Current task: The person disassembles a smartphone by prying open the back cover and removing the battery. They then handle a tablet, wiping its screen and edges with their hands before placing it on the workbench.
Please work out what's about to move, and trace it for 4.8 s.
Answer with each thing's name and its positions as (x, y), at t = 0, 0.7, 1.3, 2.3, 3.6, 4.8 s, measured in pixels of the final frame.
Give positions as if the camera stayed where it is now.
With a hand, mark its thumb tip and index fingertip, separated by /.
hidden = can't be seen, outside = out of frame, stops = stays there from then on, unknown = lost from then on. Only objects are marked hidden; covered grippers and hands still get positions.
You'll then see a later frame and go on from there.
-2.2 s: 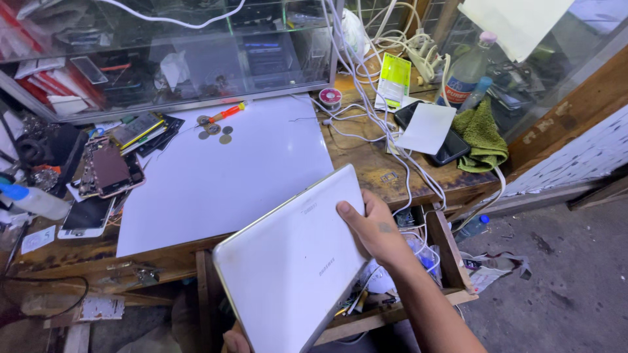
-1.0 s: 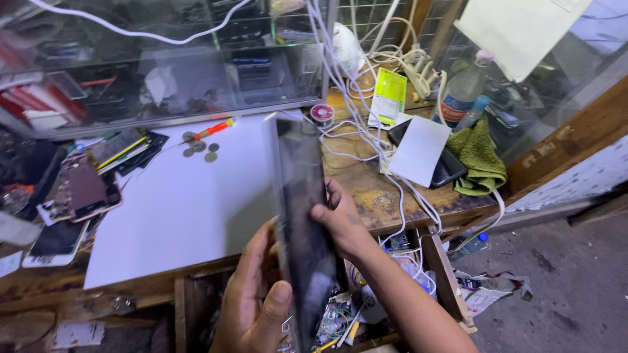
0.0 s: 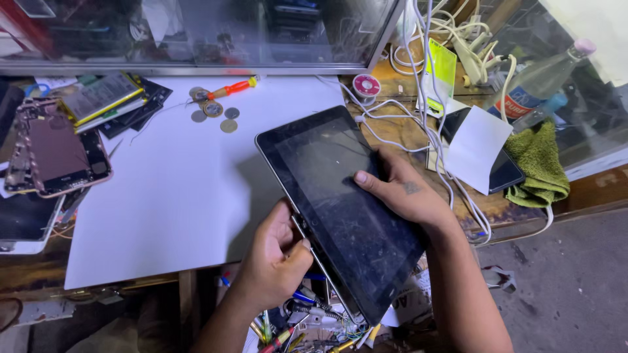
Samsung tablet with white back: (341, 208) (304, 185) (300, 180) (309, 182) (311, 183) (319, 199)
left hand: (310, 243)/(323, 200) (293, 221)/(298, 192) (293, 216)/(289, 188) (270, 200)/(286, 189) (250, 194)/(264, 191) (245, 198)/(266, 190)
right hand: (356, 178)/(361, 159) (315, 257)/(314, 176) (319, 245)/(304, 191) (327, 252)/(312, 205) (396, 178)/(365, 179) (447, 197)/(373, 183)

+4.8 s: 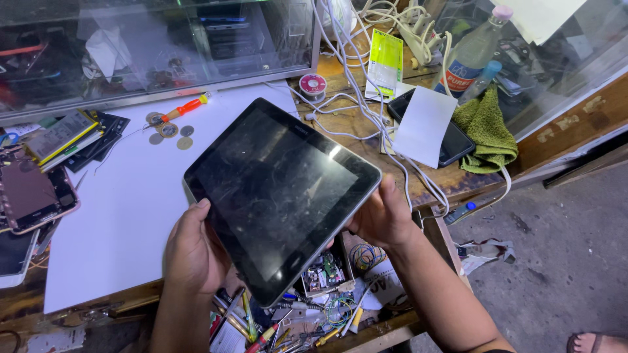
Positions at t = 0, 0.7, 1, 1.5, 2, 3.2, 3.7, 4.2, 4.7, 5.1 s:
Samsung tablet with white back: (275, 194) (267, 187) (252, 199) (257, 201) (257, 192) (252, 190) (239, 203) (215, 228) (195, 240) (196, 254)
left hand: (204, 202)/(227, 192) (242, 235)/(253, 222) (224, 265)/(152, 264) (331, 218)/(318, 196) (335, 228)/(315, 209) (315, 244)/(294, 204) (280, 250)/(273, 221) (234, 301)/(234, 274) (274, 305)/(247, 266) (267, 330)/(242, 293)
right hand: (392, 176)/(327, 172) (381, 156)/(322, 162) (342, 170)/(301, 178) (348, 185)/(296, 182) (335, 197)/(289, 195) (317, 208)/(291, 195) (307, 229)/(297, 168) (293, 249)/(252, 213) (269, 288)/(240, 241) (259, 275)/(234, 239)

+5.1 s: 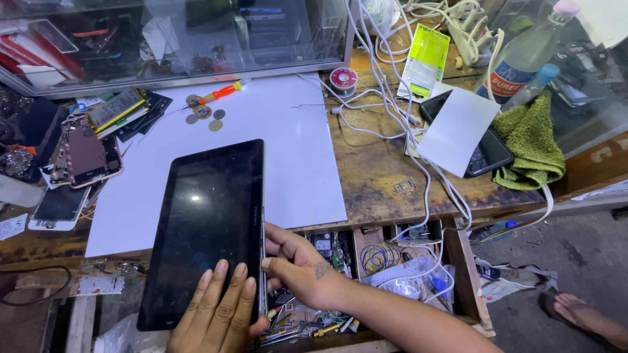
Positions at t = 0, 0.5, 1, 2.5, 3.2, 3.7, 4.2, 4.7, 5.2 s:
Samsung tablet with white back: (208, 235) (202, 238) (195, 240) (223, 225) (203, 226) (200, 226) (192, 223) (205, 225) (212, 220)
left hand: (267, 318)/(247, 279) (260, 326)/(239, 283) (259, 307)/(239, 270) (277, 253)/(273, 212) (254, 246)/(246, 217) (241, 250)/(238, 221) (269, 248)/(257, 207) (272, 273)/(265, 243) (264, 280)/(261, 254)
right hand: (264, 264)/(246, 226) (269, 259)/(250, 230) (272, 265)/(254, 226) (292, 232)/(314, 185) (303, 213)/(297, 173) (299, 221)/(293, 179) (282, 233)/(276, 194) (294, 214)/(273, 186) (294, 219)/(279, 183)

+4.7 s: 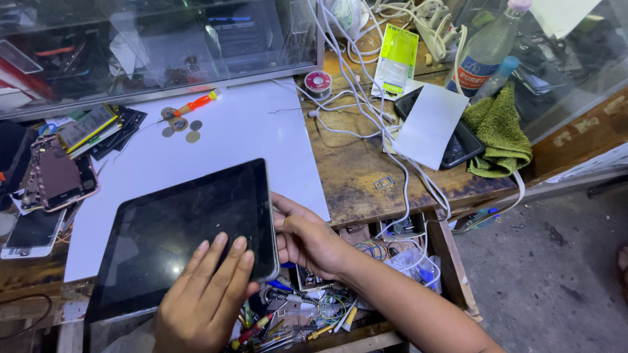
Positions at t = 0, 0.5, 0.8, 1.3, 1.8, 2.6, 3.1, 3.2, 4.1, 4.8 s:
Samsung tablet with white back: (186, 238) (193, 233) (190, 233) (190, 246) (192, 237) (196, 235) (193, 233) (191, 235) (198, 224) (201, 224)
left hand: (257, 281)/(248, 252) (250, 289)/(244, 263) (250, 279)/(243, 256) (234, 320)/(228, 297) (235, 317)/(241, 282) (238, 296)/(243, 266) (237, 290)/(235, 267) (237, 290)/(235, 268) (222, 293)/(194, 261) (261, 282)/(237, 248)
right hand: (277, 220)/(255, 193) (277, 225)/(260, 191) (275, 219)/(259, 194) (287, 218)/(272, 175) (289, 203)/(272, 180) (281, 233)/(277, 164) (279, 237)/(277, 166) (278, 233)/(277, 170) (287, 221)/(285, 174) (277, 225)/(283, 182)

